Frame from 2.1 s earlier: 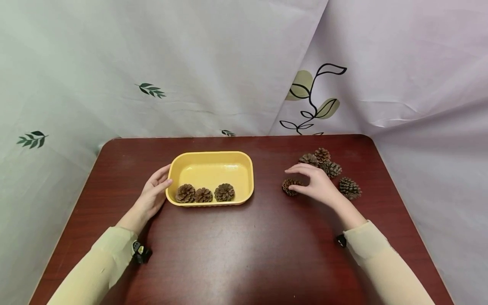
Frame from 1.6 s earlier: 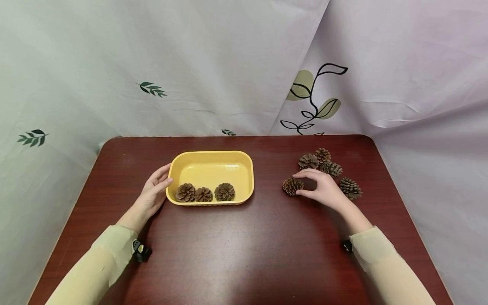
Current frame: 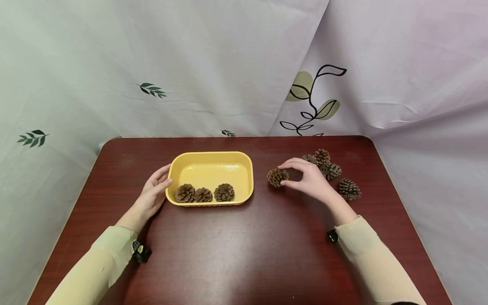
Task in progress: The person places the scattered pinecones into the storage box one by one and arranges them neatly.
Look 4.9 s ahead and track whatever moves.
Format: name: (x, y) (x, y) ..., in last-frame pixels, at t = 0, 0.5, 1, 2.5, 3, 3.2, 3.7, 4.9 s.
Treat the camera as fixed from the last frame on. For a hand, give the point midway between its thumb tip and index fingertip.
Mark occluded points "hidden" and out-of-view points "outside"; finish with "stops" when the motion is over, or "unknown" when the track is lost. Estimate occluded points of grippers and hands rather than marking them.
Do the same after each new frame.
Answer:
brown pinecone: (278, 178) (260, 174) (246, 177) (237, 188) stops
right hand: (275, 176) (258, 172) (243, 177) (232, 188) (234, 188) (232, 190) (228, 193) (248, 172)

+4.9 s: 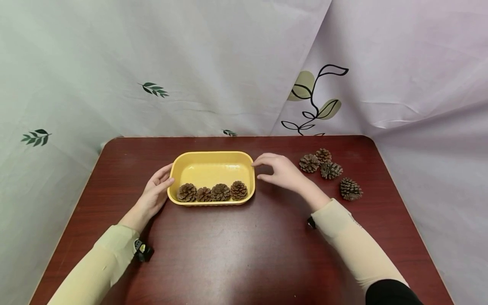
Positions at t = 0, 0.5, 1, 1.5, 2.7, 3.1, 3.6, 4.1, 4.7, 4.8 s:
gray-brown pinecone: (309, 164) (309, 164) (309, 164) (309, 164) (309, 163) (309, 163) (309, 162) (300, 162) (281, 160) (278, 159)
right hand: (250, 172) (271, 163) (291, 160) (306, 155) (307, 162) (305, 162) (305, 161) (296, 160) (276, 157) (273, 157)

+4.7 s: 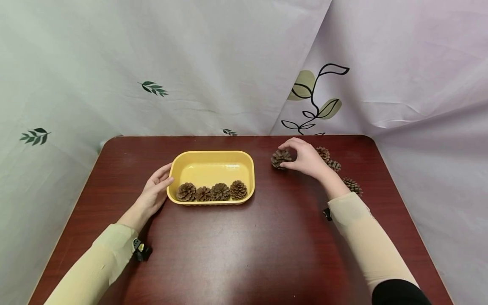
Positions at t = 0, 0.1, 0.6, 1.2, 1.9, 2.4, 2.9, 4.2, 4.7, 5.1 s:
gray-brown pinecone: (281, 159) (278, 159) (264, 154) (237, 158) (209, 166) (195, 167) (191, 170) (192, 175) stops
right hand: (276, 157) (273, 156) (257, 151) (228, 157) (198, 166) (184, 167) (178, 170) (198, 161) (224, 149) (248, 145)

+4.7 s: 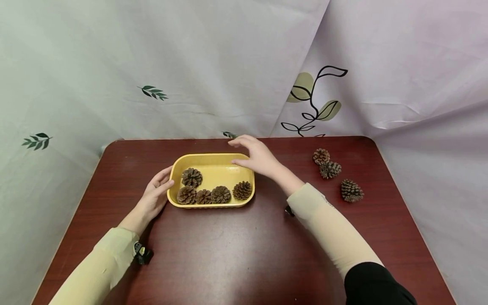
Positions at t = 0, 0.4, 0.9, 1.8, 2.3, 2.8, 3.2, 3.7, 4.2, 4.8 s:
reddish-brown pinecone: (321, 157) (321, 157) (321, 157) (321, 157) (321, 157) (322, 157) (321, 156) (321, 153) (313, 151) (294, 149)
right hand: (224, 152) (248, 147) (276, 144) (313, 147) (318, 151) (319, 153) (318, 153) (318, 150) (310, 147) (290, 146)

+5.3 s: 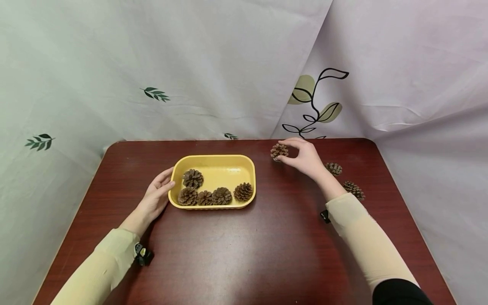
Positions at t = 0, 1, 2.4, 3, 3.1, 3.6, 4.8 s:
reddish-brown pinecone: (279, 152) (246, 162) (213, 176) (213, 180) (212, 180) (208, 180) (207, 182)
right hand: (274, 150) (238, 161) (203, 175) (202, 181) (201, 182) (196, 181) (209, 174)

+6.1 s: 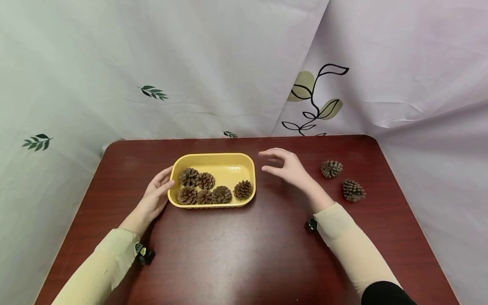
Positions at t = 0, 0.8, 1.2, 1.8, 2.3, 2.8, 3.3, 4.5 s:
right hand: (256, 162) (289, 159) (307, 160) (326, 160) (335, 162) stops

